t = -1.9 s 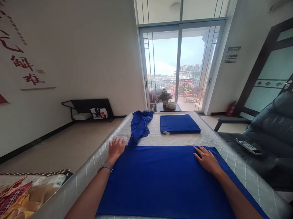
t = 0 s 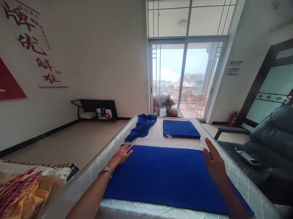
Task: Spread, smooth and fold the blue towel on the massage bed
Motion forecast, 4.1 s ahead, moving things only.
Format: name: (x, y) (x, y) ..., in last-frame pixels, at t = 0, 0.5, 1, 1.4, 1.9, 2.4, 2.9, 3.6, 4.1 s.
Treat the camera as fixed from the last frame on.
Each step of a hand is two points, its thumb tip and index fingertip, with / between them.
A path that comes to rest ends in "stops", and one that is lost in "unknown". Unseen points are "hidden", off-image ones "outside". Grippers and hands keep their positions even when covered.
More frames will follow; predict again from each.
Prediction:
flat blue towel: (168, 173) (169, 173) (168, 172) (167, 172) (167, 171) (166, 172) (166, 173) (164, 173) (162, 173)

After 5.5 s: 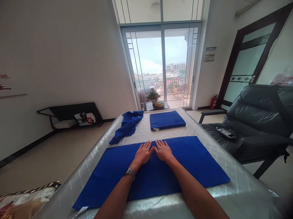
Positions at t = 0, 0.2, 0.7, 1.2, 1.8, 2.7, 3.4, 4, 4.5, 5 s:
flat blue towel: (155, 165) (155, 164) (155, 166) (155, 158) (153, 161) (153, 166) stops
left hand: (153, 148)/(153, 142) (142, 149)/(141, 143) (118, 151)/(116, 145) (111, 153)/(115, 149) (115, 148)/(116, 145) (154, 149)/(152, 143) (115, 152)/(114, 147) (115, 150)/(111, 146) (118, 149)/(114, 145) (119, 150)/(116, 146)
right hand: (155, 147)/(156, 141) (158, 146)/(159, 140) (181, 141)/(183, 136) (191, 139)/(192, 135) (184, 138)/(183, 133) (155, 149)/(156, 142) (190, 140)/(193, 136) (191, 140)/(193, 136) (168, 147)/(168, 140) (153, 148)/(156, 141)

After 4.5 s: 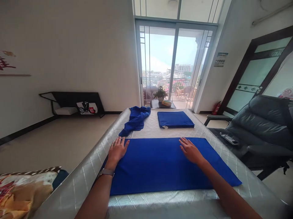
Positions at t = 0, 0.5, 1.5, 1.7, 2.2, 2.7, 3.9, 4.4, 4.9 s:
left hand: (129, 142)/(123, 137) (129, 143)/(125, 138) (134, 142)/(131, 138) (156, 145)/(154, 139) (163, 148)/(163, 141) (155, 153)/(153, 145) (120, 163)/(118, 155) (117, 167)/(121, 158) (121, 161)/(116, 151)
right hand: (180, 146)/(178, 140) (164, 146)/(165, 139) (197, 142)/(199, 138) (196, 142)/(197, 138) (170, 151)/(169, 143) (169, 155)/(169, 145) (209, 157)/(211, 150) (211, 157)/(210, 149) (202, 156)/(198, 149)

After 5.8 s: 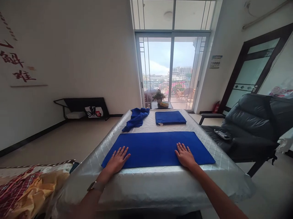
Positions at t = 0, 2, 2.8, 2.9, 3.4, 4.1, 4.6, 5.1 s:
left hand: (129, 156)/(128, 148) (127, 153)/(124, 145) (156, 138)/(156, 134) (155, 138)/(154, 134) (127, 138)/(125, 134) (127, 136)/(124, 133) (127, 136)/(124, 133) (134, 133)/(133, 132)
right hand: (176, 151)/(176, 144) (194, 148)/(194, 142) (158, 137)/(159, 133) (161, 137)/(162, 133) (189, 135)/(191, 132) unknown

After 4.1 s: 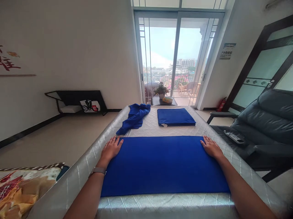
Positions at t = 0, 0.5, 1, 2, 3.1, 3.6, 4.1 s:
left hand: (122, 141)/(119, 137) (122, 141)/(119, 136) (131, 139)/(130, 137) (137, 141)/(134, 136) (136, 140)/(136, 136) (159, 155)/(156, 146) (108, 164)/(104, 154)

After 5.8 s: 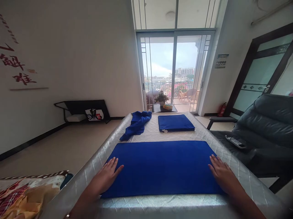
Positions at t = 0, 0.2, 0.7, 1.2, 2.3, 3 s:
left hand: (122, 169)/(121, 160) (155, 153)/(154, 147) (161, 148)/(158, 142) (128, 149)/(127, 143) (126, 146)/(122, 142) (125, 147)/(121, 143)
right hand: (208, 166)/(207, 157) (174, 153)/(174, 147) (167, 147)/(168, 141) (199, 145)/(203, 140) (166, 149)/(167, 142) (198, 146)/(200, 140)

